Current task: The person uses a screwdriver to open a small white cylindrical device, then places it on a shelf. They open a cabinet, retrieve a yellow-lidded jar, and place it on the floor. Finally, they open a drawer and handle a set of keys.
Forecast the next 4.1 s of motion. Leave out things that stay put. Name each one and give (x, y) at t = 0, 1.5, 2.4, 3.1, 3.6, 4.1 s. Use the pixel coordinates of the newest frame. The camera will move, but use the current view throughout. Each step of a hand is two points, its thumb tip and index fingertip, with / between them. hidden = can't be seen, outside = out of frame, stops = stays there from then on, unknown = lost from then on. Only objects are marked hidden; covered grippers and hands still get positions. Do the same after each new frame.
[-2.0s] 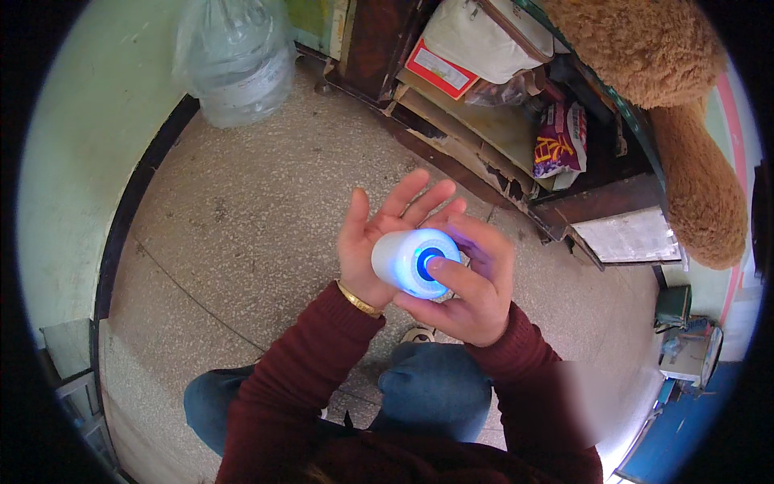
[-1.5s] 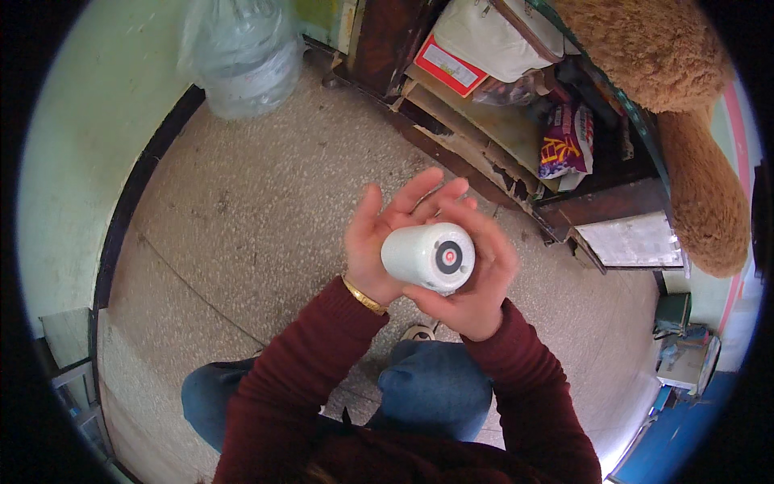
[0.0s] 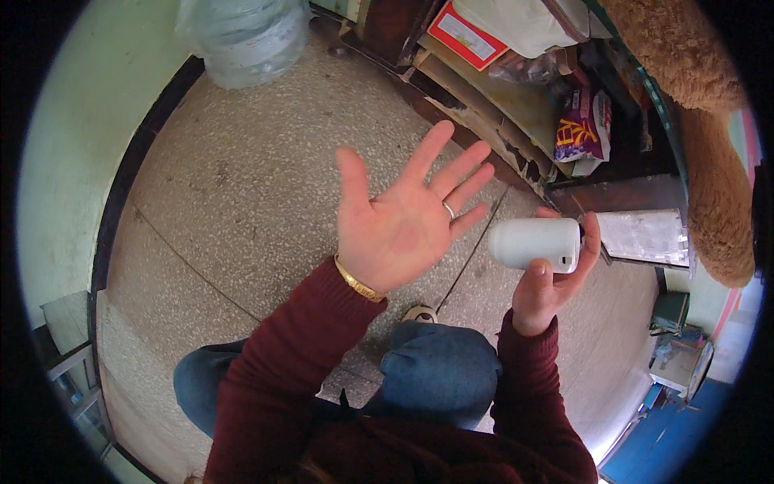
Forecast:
small white cylindrical device: (536, 244) (457, 265) (422, 246) (298, 123) (80, 215) (65, 188)
left hand: (336, 144)/(450, 125) (375, 305)/(383, 276) (426, 263)/(425, 210) (315, 153)/(296, 106) (102, 221)/(77, 187) (79, 195)/(67, 168)
right hand: (539, 263)/(590, 214) (440, 287)/(495, 221) (463, 342)/(449, 295) (434, 360)/(434, 333) (415, 355)/(459, 295) outside

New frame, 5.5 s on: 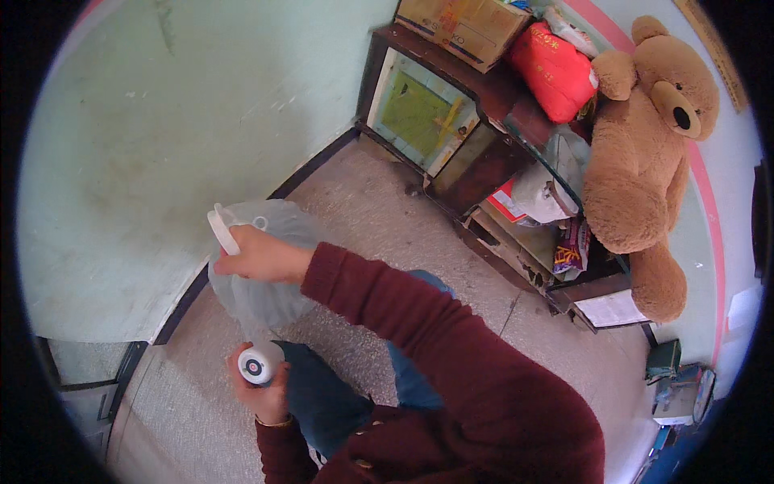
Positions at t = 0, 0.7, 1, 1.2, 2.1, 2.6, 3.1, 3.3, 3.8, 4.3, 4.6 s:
small white cylindrical device: (259, 364) (503, 126) (545, 112) stops
large plastic-wrapped water jug: (266, 269) (275, 243) stops
cabinet door with green panel: (420, 113) (420, 113) (420, 113) (420, 113) (339, 115) (334, 115) (336, 114) stops
bundle of folded white and orange bags: hidden hidden hidden hidden hidden hidden (453, 89) (450, 84) (439, 84) (409, 177) (385, 213)
left hand: (283, 366)/(248, 347) (508, 148)/(500, 112) (546, 131)/(542, 104) (527, 122)/(521, 94) (312, 123)/(303, 125) (297, 108)/(291, 118) (300, 107)/(294, 111) (303, 106)/(294, 110) (303, 107)/(299, 112) (362, 156)/(341, 148) (371, 210)/(373, 204)
right hand: (221, 262)/(229, 259) (423, 274)/(420, 258) (423, 263)/(420, 257) (423, 267)/(423, 261) (463, 292)/(439, 270) (428, 138)/(438, 130) (454, 98)/(452, 85) (448, 94)/(454, 84) (445, 65)/(444, 58) (417, 181)/(421, 167) (414, 221)/(419, 210)

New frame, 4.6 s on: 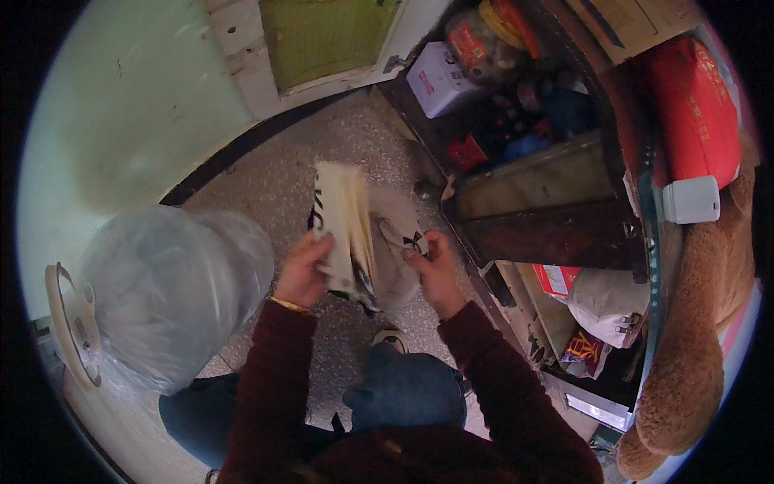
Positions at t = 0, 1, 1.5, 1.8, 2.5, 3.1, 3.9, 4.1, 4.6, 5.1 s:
bundle of folded white and orange bags: (360, 236) (362, 232) (368, 244) (374, 256) (388, 205) (520, 107) (542, 121) (547, 124) (570, 125) (554, 103)
left hand: (333, 235)/(343, 219) (333, 249)/(329, 232) (355, 275)/(345, 242) (359, 267)/(355, 241) (402, 263)/(381, 214) (513, 121)/(510, 105) (585, 112)/(585, 82) (537, 133)/(542, 106) (575, 135)/(584, 116) (501, 45)/(508, 19)
right hand: (404, 257)/(418, 239) (407, 293)/(403, 271) (383, 267)/(381, 247) (382, 274)/(380, 255) (399, 249)/(405, 225) (454, 357)/(460, 326) (484, 378)/(488, 362) (483, 383)/(486, 369) (481, 377)/(482, 365) (477, 385)/(479, 373)

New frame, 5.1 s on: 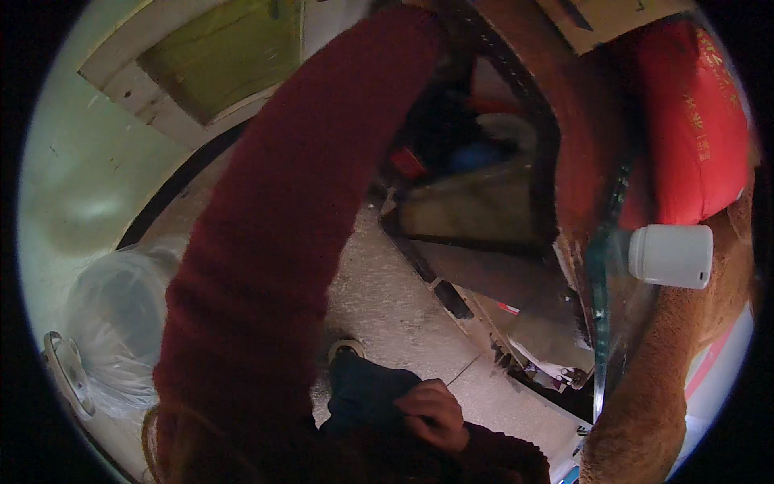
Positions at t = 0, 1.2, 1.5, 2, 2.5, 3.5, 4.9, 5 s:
clear plastic jar with red label: hidden (278, 261) (278, 262) (288, 254) (286, 261) (298, 280) (274, 280) (274, 280)
yellow jar lid: hidden (276, 276) (262, 274) (279, 274) (283, 277) (290, 281) (346, 319) (363, 297)
left hand: (440, 32)/(448, 1) (283, 301)/(283, 256) (271, 303)/(270, 278) (269, 312)/(307, 286) (288, 312)/(312, 284) (313, 299)/(310, 259) (323, 328)/(328, 321) (321, 331)/(320, 323)
right hand: (405, 416)/(403, 408) (317, 292)/(316, 276) (307, 285)/(300, 233) (312, 284)/(282, 231) (307, 291)/(283, 242) (304, 313)/(313, 263) (370, 303)/(361, 290) (376, 306)/(375, 292)

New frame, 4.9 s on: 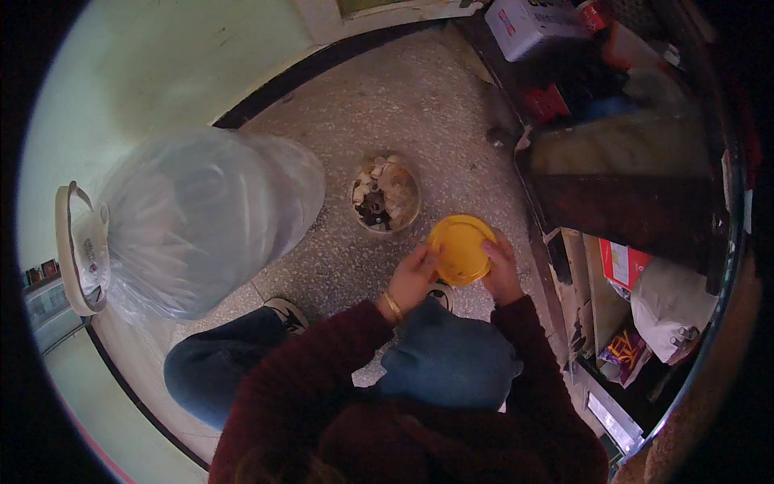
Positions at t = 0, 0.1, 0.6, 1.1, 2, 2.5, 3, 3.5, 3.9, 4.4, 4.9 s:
yellow jar lid: (461, 249) (476, 233) (484, 223) (487, 215) (474, 245) (476, 250) (470, 247) (471, 249) (471, 238) (469, 195) (473, 206)
small clear plastic pouch: (399, 189) (399, 189) (397, 193) (371, 195) (311, 166) (321, 151) (331, 141) (366, 167) (417, 198) (396, 188) (407, 203)
left hand: (434, 254)/(438, 249) (428, 259)/(426, 251) (386, 186)/(378, 184) (334, 203)/(334, 201) (273, 179)/(278, 178) (287, 170)/(290, 176) (305, 162)/(306, 171) (349, 183)/(347, 185) (388, 203)/(389, 205) (388, 181)/(383, 182) (391, 199)/(389, 194)
right hand: (484, 240)/(474, 226) (485, 247)/(485, 233) (470, 252)/(469, 239) (496, 230)/(498, 220) (471, 244)/(487, 224) (493, 232)/(502, 221) (456, 268)/(474, 227) (457, 272)/(474, 226) (457, 258)/(476, 214) (448, 220)/(490, 167) (450, 230)/(494, 181)

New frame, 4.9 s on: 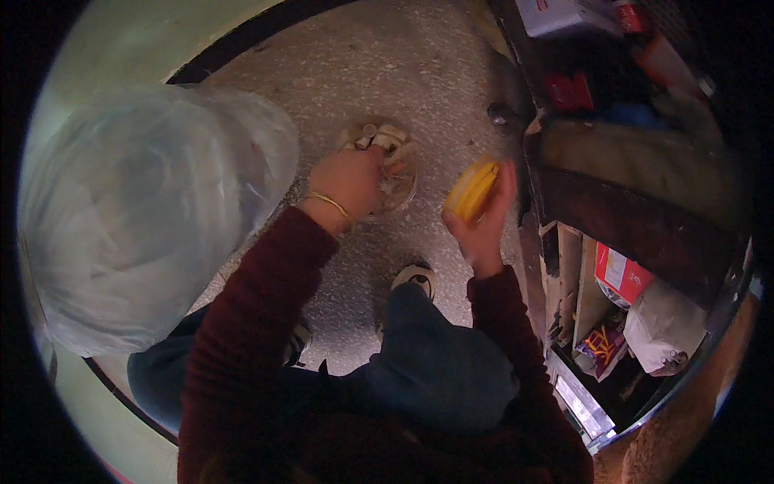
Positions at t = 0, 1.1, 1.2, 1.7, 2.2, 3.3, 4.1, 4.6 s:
clear plastic jar with red label: (382, 167) (375, 171) (387, 171) (409, 158) (433, 205) (472, 250) (476, 274) (510, 239)
yellow jar lid: (472, 190) (406, 180) (433, 187) (468, 183) (530, 242) (577, 278) (588, 271) (594, 268)
left hand: (375, 174)/(373, 167) (336, 163)/(353, 168) (351, 158)/(369, 164) (375, 162)/(386, 143) (368, 189)/(417, 165) (417, 333)/(383, 152) (403, 318)/(484, 247) (405, 279)/(436, 150)
right hand: (442, 213)/(499, 165) (392, 222)/(393, 156) (408, 223)/(421, 157) (426, 221)/(498, 143) (470, 301)/(538, 215) (547, 345)/(582, 174) (556, 248)/(489, 213) (579, 311)/(600, 177)

